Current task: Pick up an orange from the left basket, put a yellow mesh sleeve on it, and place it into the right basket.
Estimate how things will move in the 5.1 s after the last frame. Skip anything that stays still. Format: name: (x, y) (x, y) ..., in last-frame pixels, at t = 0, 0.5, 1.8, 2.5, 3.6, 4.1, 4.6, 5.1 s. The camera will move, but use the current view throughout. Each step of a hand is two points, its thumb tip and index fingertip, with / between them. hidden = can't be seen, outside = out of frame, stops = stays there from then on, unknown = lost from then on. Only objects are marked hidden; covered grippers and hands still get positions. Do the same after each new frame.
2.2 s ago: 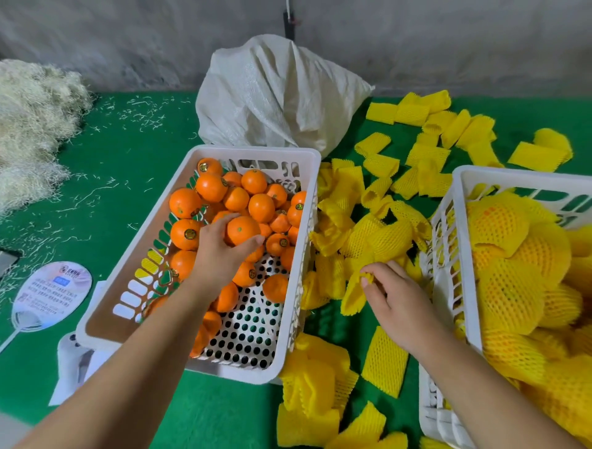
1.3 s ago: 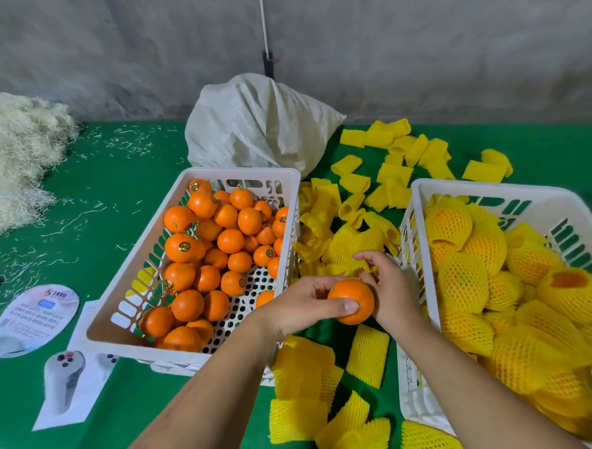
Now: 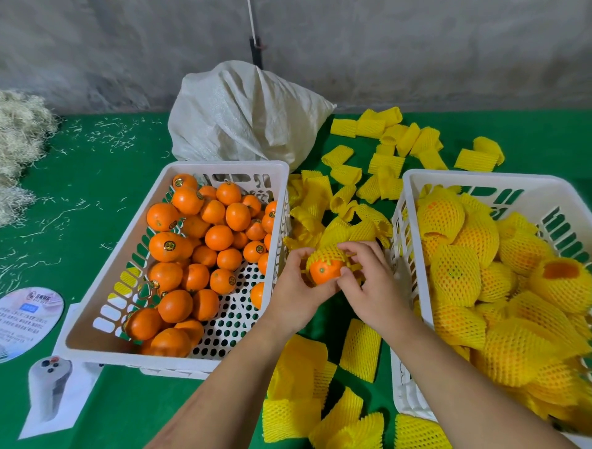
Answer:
orange: (326, 269) (334, 279) (318, 258) (345, 256) (530, 271) stops
yellow mesh sleeve: (326, 256) (332, 266) (318, 253) (345, 252) (531, 271) stops
orange: (223, 281) (223, 281) (223, 281) (223, 281) (223, 281) (224, 277) (226, 273) (227, 269)
left hand: (344, 277)/(318, 252) (350, 292)/(327, 253) (332, 276)/(310, 252) (351, 293)/(319, 236) (271, 256)/(279, 256) (232, 300)/(252, 262) (222, 296)/(232, 270) (235, 277)/(226, 259)
right hand: (343, 270)/(341, 247) (355, 261)/(348, 256) (334, 281)/(331, 257) (332, 261)/(342, 233) (434, 274)/(490, 240) (361, 387)/(352, 368) (351, 366)/(354, 330) (344, 376)/(346, 343)

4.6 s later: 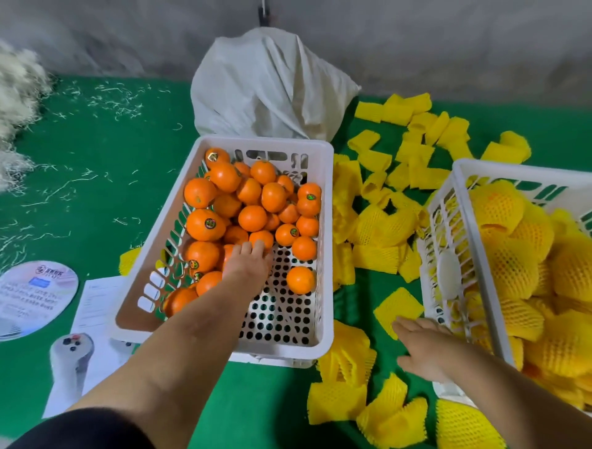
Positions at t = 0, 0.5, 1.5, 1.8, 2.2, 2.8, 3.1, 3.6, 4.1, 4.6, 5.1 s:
orange: (269, 255) (268, 251) (374, 268) (378, 279) (392, 275) (381, 264) (388, 261) (372, 252) (365, 248) (361, 241) (506, 250)
yellow mesh sleeve: (398, 311) (398, 311) (392, 261) (406, 258) (409, 254) (389, 260) (393, 249) (372, 243) (366, 242) (361, 239) (506, 246)
left hand: (259, 278)/(267, 252) (277, 260)/(265, 241) (371, 254)/(377, 246) (373, 257)/(388, 257) (397, 259)/(395, 260) (383, 285)/(389, 253) (412, 272)/(386, 246) (402, 276)/(376, 235) (387, 267)/(360, 222) (380, 275)/(356, 221) (392, 278)/(369, 224)
right hand: (395, 352)/(393, 318) (385, 361)/(382, 329) (402, 264)/(396, 269) (406, 253)/(412, 258) (415, 254)/(419, 252) (396, 279)/(402, 259) (417, 267)/(415, 251) (413, 272)/(412, 248) (404, 271)/(406, 245) (415, 290)/(413, 270) (488, 265)/(555, 235)

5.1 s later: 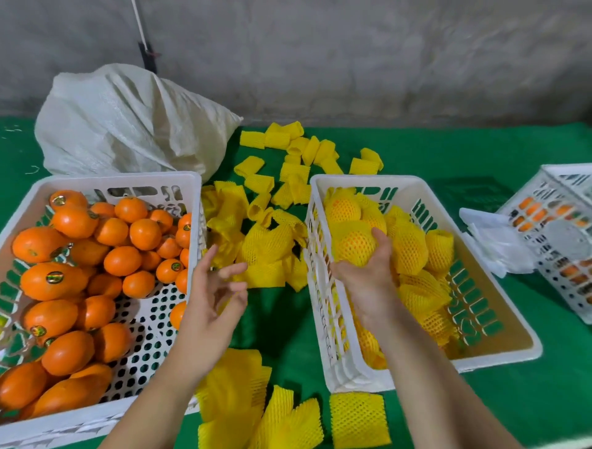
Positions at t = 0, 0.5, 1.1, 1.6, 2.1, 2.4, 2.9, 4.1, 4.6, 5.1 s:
orange: (354, 245) (403, 205) stops
yellow mesh sleeve: (354, 243) (403, 205) stops
orange: (179, 316) (179, 316) (180, 303) (181, 293) (214, 259) (239, 267) (261, 311) (240, 263) (245, 264) (268, 275)
yellow mesh sleeve: (263, 274) (263, 274) (263, 274) (270, 263) (261, 267) (259, 250) (275, 267) (248, 256) (249, 262) (268, 272)
left hand: (243, 293)/(217, 246) (236, 282)/(234, 256) (200, 315)/(193, 277) (189, 306)/(179, 286) (246, 273)/(216, 246) (262, 278)/(248, 263) (280, 319)/(280, 297) (260, 273)/(238, 255) (268, 280)/(242, 250) (275, 297)/(258, 259)
right hand: (333, 262)/(374, 227) (344, 233)/(371, 197) (267, 296)/(263, 284) (271, 294)/(273, 274) (262, 256)/(263, 247) (271, 272)/(276, 247) (277, 281)/(284, 267) (275, 284)/(275, 273) (277, 285)/(272, 273) (258, 276)/(263, 252)

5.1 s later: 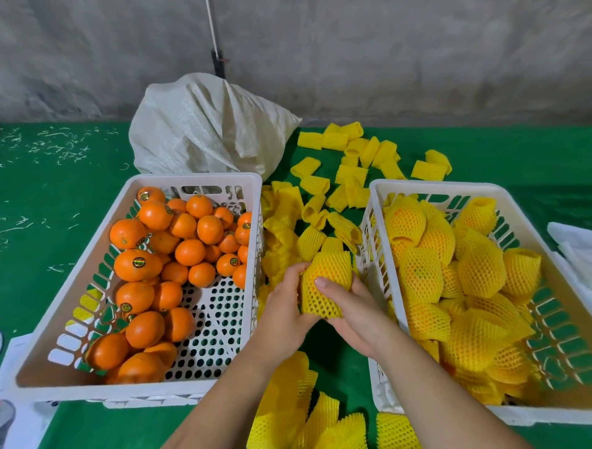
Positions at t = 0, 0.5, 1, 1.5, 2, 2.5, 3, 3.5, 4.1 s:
orange: (327, 287) (460, 259) (468, 303) stops
yellow mesh sleeve: (327, 283) (460, 257) (468, 303) stops
orange: (190, 253) (190, 253) (190, 253) (190, 253) (199, 250) (210, 246) (311, 302) (308, 296) (319, 327)
yellow mesh sleeve: hidden (296, 284) (296, 284) (296, 284) (294, 274) (317, 276) (335, 280) (335, 284) (327, 287)
left hand: (328, 305)/(313, 265) (257, 280)/(260, 265) (260, 287)/(266, 271) (221, 291)/(215, 250) (191, 279)/(204, 240) (223, 258)/(206, 228) (327, 324)/(312, 274) (327, 311)/(306, 259) (330, 341)/(338, 296)
right hand: (313, 284)/(318, 258) (428, 265)/(465, 228) (416, 271)/(445, 242) (317, 332)/(302, 307) (292, 291)/(292, 278) (306, 265)/(338, 233) (342, 276)/(327, 265) (337, 282)/(324, 282) (334, 297)/(334, 293)

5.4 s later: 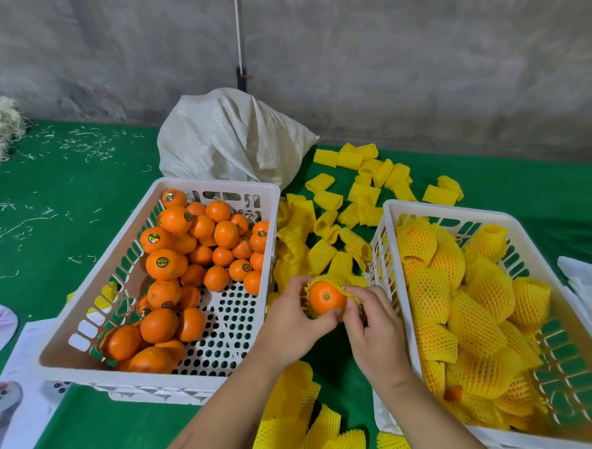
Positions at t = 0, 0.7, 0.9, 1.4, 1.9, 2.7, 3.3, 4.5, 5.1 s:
orange: (327, 297) (321, 288) (324, 289) (319, 281) (328, 288) (468, 242) (461, 239) stops
yellow mesh sleeve: (330, 281) (323, 283) (325, 285) (320, 278) (328, 286) (464, 238) (459, 238) stops
orange: (240, 270) (240, 270) (240, 270) (240, 270) (240, 270) (240, 270) (240, 270) (233, 266) (308, 299)
yellow mesh sleeve: hidden hidden hidden hidden hidden (327, 293) (327, 293) (323, 291) (341, 323)
left hand: (343, 309)/(321, 280) (335, 304)/(311, 273) (339, 312)/(306, 263) (319, 300)/(303, 267) (331, 312)/(310, 260) (326, 305)/(316, 269) (248, 297)/(240, 261) (244, 276)/(233, 254) (326, 304)/(322, 278)
right hand: (349, 300)/(345, 289) (337, 315)/(336, 295) (344, 307)/(348, 281) (335, 310)/(332, 299) (300, 303)/(342, 263) (455, 248)/(497, 230) (328, 322)/(324, 302) (333, 299)/(325, 292) (351, 299)/(340, 294)

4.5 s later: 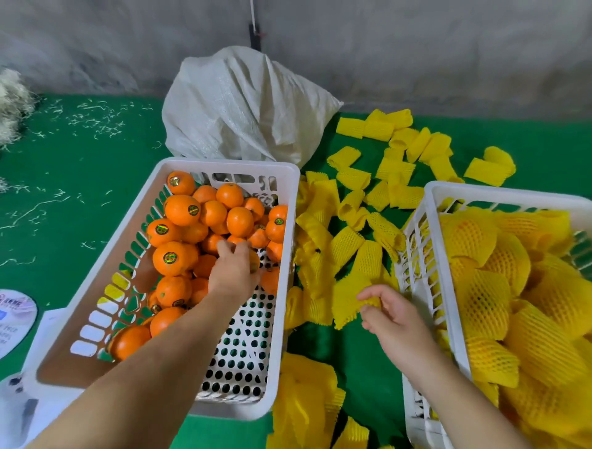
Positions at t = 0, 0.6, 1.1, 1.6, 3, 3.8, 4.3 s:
orange: (248, 260) (338, 326) (363, 371) (354, 335) (354, 318) (354, 309) (351, 309)
yellow mesh sleeve: (352, 298) (373, 336) (371, 319) (369, 303) (360, 299) (354, 288) (350, 293)
left hand: (259, 271)/(248, 246) (360, 329)/(353, 291) (378, 361)/(387, 327) (381, 341)/(354, 284) (376, 331)/(348, 289) (361, 304)/(351, 284) (360, 314)/(340, 283)
right hand: (365, 310)/(355, 299) (387, 309)/(373, 303) (366, 316)/(373, 312) (374, 309)/(370, 293) (384, 312)/(380, 299) (379, 309)/(376, 279) (362, 326)/(369, 296)

